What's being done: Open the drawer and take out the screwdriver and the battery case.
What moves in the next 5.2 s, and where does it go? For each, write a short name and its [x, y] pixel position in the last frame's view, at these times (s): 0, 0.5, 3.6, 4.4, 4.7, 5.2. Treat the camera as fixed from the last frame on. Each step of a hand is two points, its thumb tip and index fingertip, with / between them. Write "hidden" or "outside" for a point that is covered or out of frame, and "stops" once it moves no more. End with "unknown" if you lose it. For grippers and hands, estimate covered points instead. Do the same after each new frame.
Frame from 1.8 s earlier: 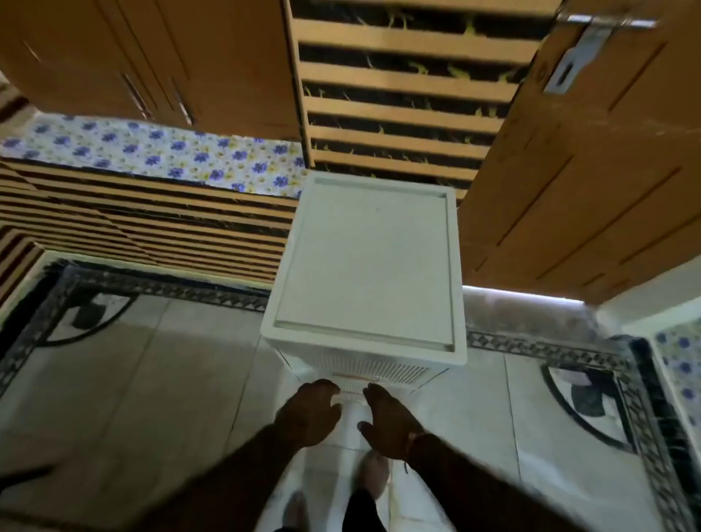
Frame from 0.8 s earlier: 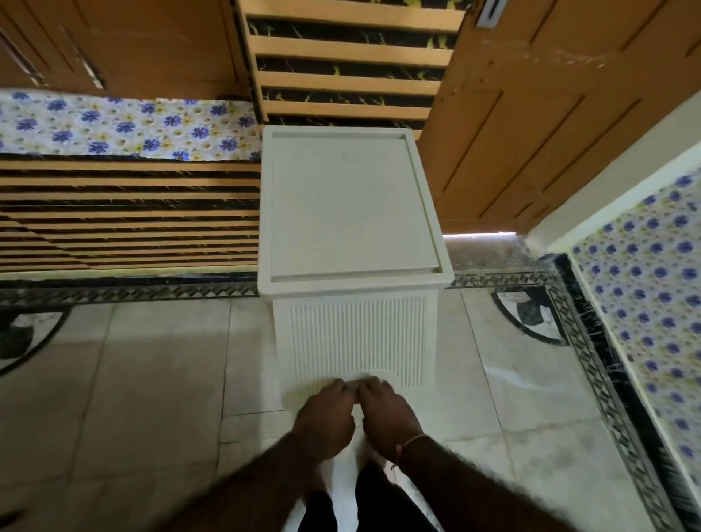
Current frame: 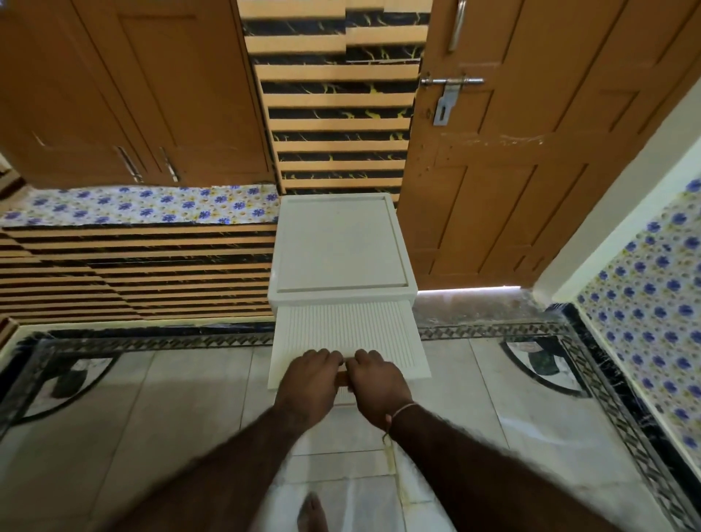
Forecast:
white ribbed drawer flap with orange handle: [347, 335] [342, 321] [343, 312] stops
yellow screwdriver: hidden hidden [326, 337] [344, 292] [332, 257] [322, 253]
cream plastic battery case: hidden hidden [349, 344] [375, 293] [362, 260] [347, 254]
left hand: [336, 378]/[341, 357] [345, 337]/[332, 275] [327, 347]/[332, 351] [347, 313]/[352, 315] [333, 270]/[336, 275] [321, 261]/[315, 255]
right hand: [358, 380]/[351, 365] [348, 353]/[359, 291] [359, 357]/[354, 357] [400, 311]/[398, 323] [381, 269]/[380, 278] [364, 257]/[365, 266]

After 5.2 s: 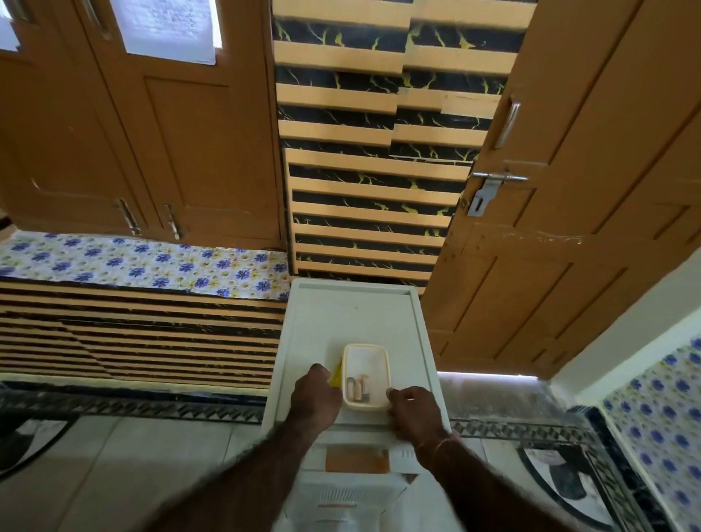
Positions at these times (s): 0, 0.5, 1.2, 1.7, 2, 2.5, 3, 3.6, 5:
white ribbed drawer flap with orange handle: [357, 450] [359, 453] [356, 495] [349, 528] [346, 510] [347, 470] [350, 464] [359, 471] [359, 471]
yellow screwdriver: [336, 373] [336, 391] [336, 391] [336, 391] [336, 391] [336, 391] [336, 391] [336, 391] [340, 354]
left hand: [334, 387]/[326, 373] [347, 467]/[347, 477] outside outside outside outside/[329, 497] [318, 527]/[323, 496] outside/[316, 498] [339, 389]/[338, 370]
right hand: [390, 391]/[390, 405] [371, 487]/[369, 449] outside outside outside outside/[360, 510] [388, 531]/[385, 480] outside/[383, 486] [381, 366]/[382, 375]

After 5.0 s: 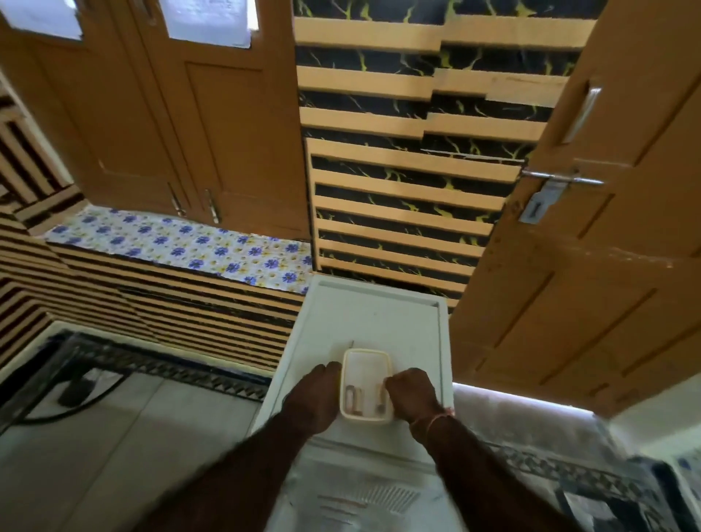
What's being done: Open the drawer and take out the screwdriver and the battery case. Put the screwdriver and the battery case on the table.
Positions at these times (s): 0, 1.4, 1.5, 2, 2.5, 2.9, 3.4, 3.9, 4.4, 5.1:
yellow screwdriver: [344, 362] outside outside outside outside outside outside stops
cream plastic battery case: [366, 385] outside outside outside outside outside outside stops
left hand: [338, 400]/[339, 378] outside outside outside outside outside outside outside unknown
right hand: [386, 382]/[388, 391] outside outside outside outside outside outside outside outside unknown

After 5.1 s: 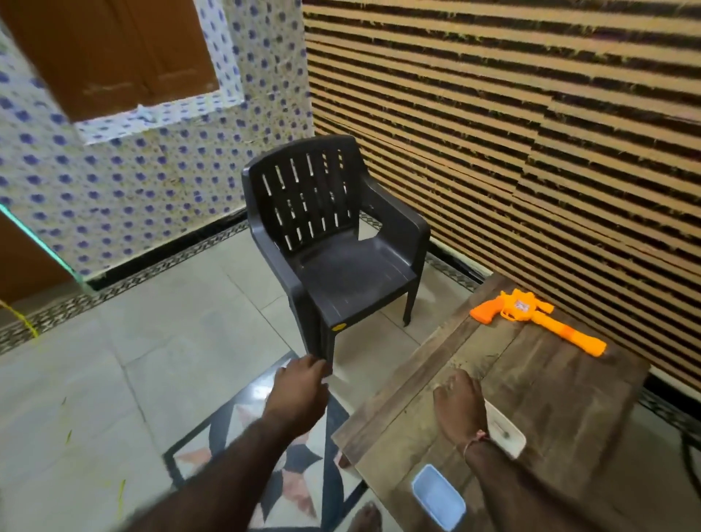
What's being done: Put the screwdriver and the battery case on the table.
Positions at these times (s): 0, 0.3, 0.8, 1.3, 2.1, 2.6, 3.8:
left hand: [330, 376]/[335, 361] [352, 313]/[361, 302] [386, 273]/[397, 272] [458, 312]/[475, 322] [579, 395]/[590, 414] [553, 391]/[562, 408] [547, 434]/[560, 447]
right hand: [439, 392]/[447, 382] [423, 327]/[433, 322] [436, 308]/[443, 312] [493, 378]/[499, 385] [542, 467]/[551, 494] [502, 432]/[500, 452] [522, 459]/[526, 481]

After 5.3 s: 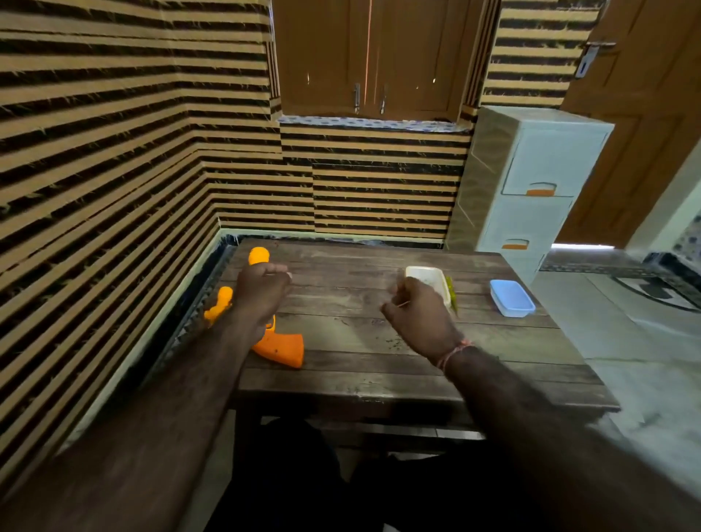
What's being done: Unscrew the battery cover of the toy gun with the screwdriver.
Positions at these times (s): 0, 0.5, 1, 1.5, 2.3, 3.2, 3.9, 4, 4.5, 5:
yellow screwdriver: [452, 293] [452, 293] [452, 293] [452, 293] [451, 288] [389, 354] [377, 352] [377, 346] [365, 336] [356, 334]
orange toy gun: [250, 313] [249, 312] [289, 273] [346, 266] [321, 280] [300, 299] [303, 301] [305, 302] [303, 304] [301, 307]
left hand: [288, 273]/[290, 269] [226, 293]/[230, 289] [253, 284]/[262, 297] [368, 272]/[376, 270] [343, 281]/[347, 276] [317, 311]/[328, 303] [321, 318]/[329, 305] [321, 318]/[331, 306] stops
right hand: [383, 304]/[389, 294] [263, 366]/[277, 333] [300, 317]/[311, 300] [408, 302]/[412, 293] [453, 292]/[460, 299] [362, 353]/[366, 353] [353, 352]/[357, 351] [354, 350]/[358, 344] [360, 311]/[359, 339] [354, 326]/[354, 319]

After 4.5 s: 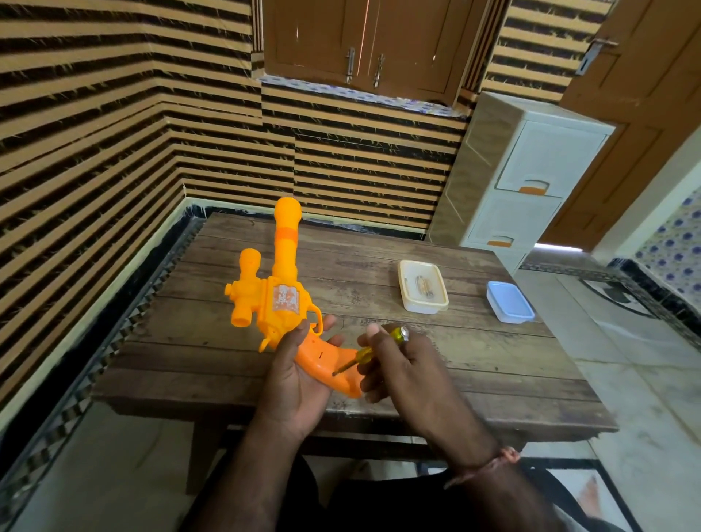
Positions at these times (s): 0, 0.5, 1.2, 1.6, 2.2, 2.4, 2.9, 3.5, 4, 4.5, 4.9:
yellow screwdriver: [369, 352] [357, 349] [347, 353] [346, 351] [340, 347] stops
right hand: [366, 321]/[360, 355] [355, 338]/[356, 330] [339, 335]/[336, 331] [339, 335]/[336, 329] [343, 350]/[325, 343] [329, 324]/[335, 326] [340, 333]/[327, 321] [324, 331]/[327, 318] [325, 316]/[330, 318] [325, 316]/[332, 324] [326, 315]/[332, 307]

